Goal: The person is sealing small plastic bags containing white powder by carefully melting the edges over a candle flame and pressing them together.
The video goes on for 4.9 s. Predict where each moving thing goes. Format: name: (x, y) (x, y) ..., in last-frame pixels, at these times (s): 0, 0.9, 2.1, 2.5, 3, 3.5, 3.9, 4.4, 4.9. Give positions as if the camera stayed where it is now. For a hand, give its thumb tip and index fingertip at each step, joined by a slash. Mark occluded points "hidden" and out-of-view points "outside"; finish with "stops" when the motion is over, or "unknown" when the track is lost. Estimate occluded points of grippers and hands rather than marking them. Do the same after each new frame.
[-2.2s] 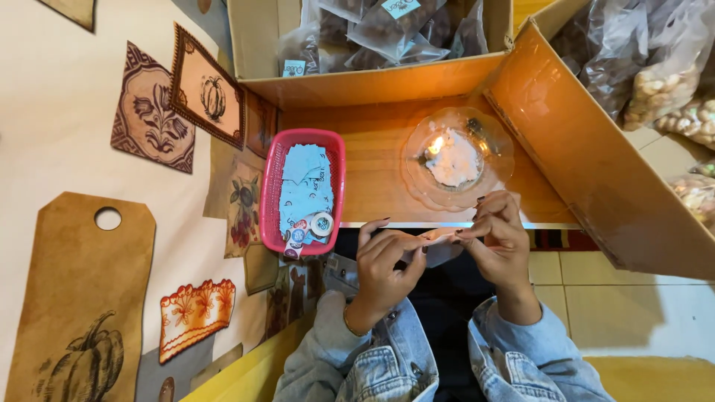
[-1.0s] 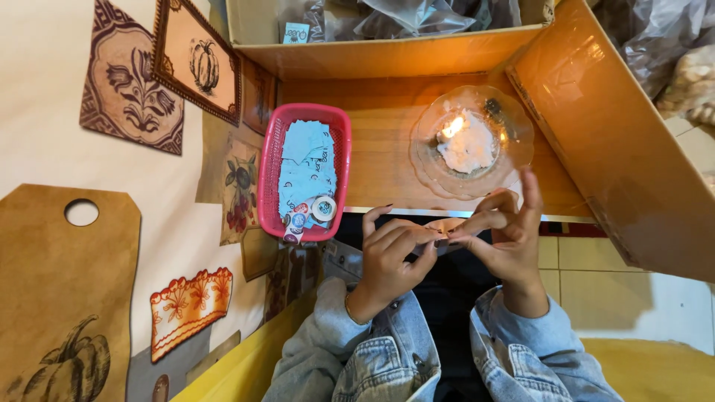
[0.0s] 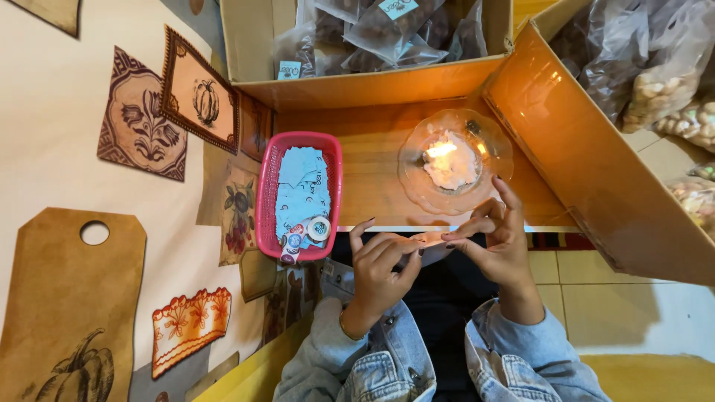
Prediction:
small clear plastic bag with blue Queen label: (432, 248) (437, 231) (446, 197) (451, 195) (438, 196) (447, 200) (444, 195) (434, 197) (443, 197)
left hand: (419, 246)/(421, 249) (420, 194)/(418, 193) (411, 156)/(400, 151) (412, 156)/(402, 152) (399, 157)/(387, 155) (413, 158)/(402, 151) (407, 155)/(397, 151) (396, 159)/(383, 158) (424, 182)/(415, 170)
right hand: (448, 244)/(499, 179) (461, 193)/(457, 200) (478, 165)/(475, 175) (479, 163)/(472, 171) (468, 162)/(462, 171) (482, 169)/(477, 176) (475, 163)/(472, 171) (459, 163)/(457, 171) (479, 171)/(469, 176)

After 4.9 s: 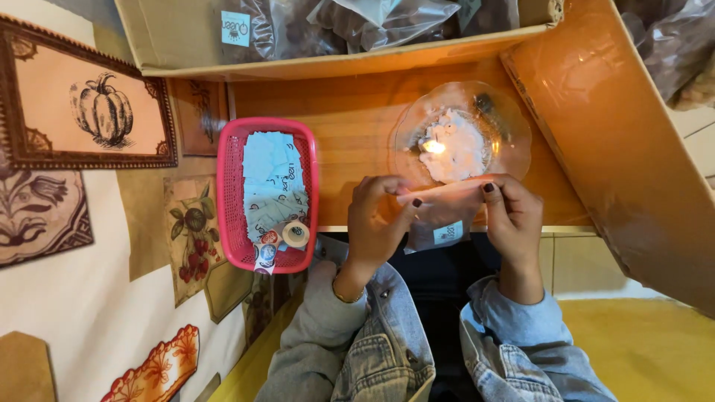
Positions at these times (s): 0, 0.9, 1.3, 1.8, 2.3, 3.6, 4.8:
small clear plastic bag with blue Queen label: (442, 216) (448, 264) (444, 260) (445, 259) (442, 261) (439, 256) (413, 207)
left hand: (420, 201)/(408, 185) (428, 267)/(423, 272) (426, 271)/(420, 283) (426, 273)/(425, 286) (428, 274)/(427, 283) (427, 254)/(424, 259) (404, 150)/(401, 144)
right hand: (489, 179)/(476, 183) (460, 262)/(470, 244) (466, 256)/(490, 236) (463, 261)/(467, 254) (448, 271)/(455, 242) (445, 248)/(447, 249) (450, 163)/(441, 163)

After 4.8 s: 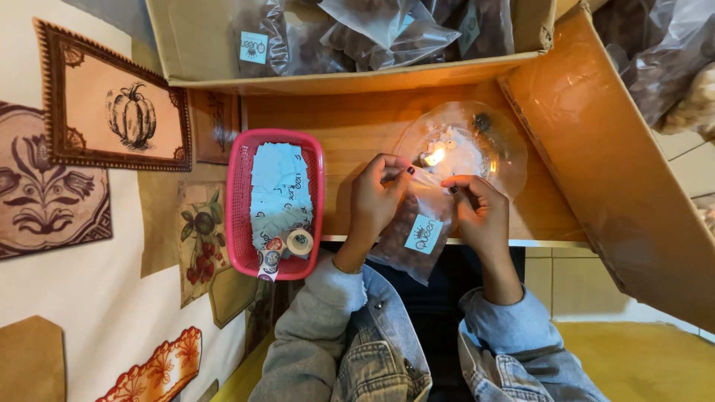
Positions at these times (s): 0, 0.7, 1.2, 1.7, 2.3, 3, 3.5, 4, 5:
left hand: (409, 172)/(406, 167) (403, 168)/(387, 162) (407, 164)/(387, 159) (418, 171)/(396, 165) (414, 167)/(393, 161) (403, 165)/(381, 159) (411, 166)/(390, 162) (421, 170)/(398, 165) (411, 217)/(389, 224)
right hand: (453, 186)/(444, 185) (458, 180)/(448, 179) (464, 182)/(452, 179) (473, 191)/(461, 187) (469, 187)/(458, 182) (456, 177)/(448, 176) (469, 184)/(457, 182) (476, 190)/(465, 188) (440, 221)/(443, 220)

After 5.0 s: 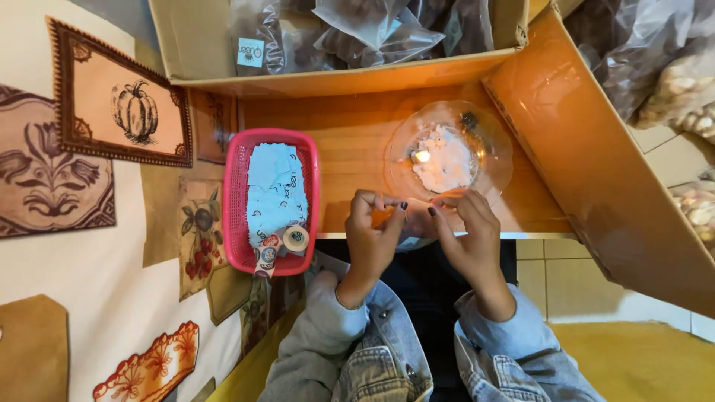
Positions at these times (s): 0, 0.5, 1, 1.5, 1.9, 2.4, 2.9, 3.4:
small clear plastic bag with blue Queen label: (418, 223) (405, 262) (404, 272) stops
left hand: (405, 205)/(383, 212) (389, 247)/(369, 267) (386, 267)/(365, 290) (392, 273)/(370, 296) stops
right hand: (432, 207)/(435, 206) (420, 256)/(433, 246) (401, 275)/(425, 250) (414, 269)/(421, 266) (410, 273)/(420, 268) (402, 277)/(412, 271) (410, 275)/(432, 271) (408, 277)/(411, 269)

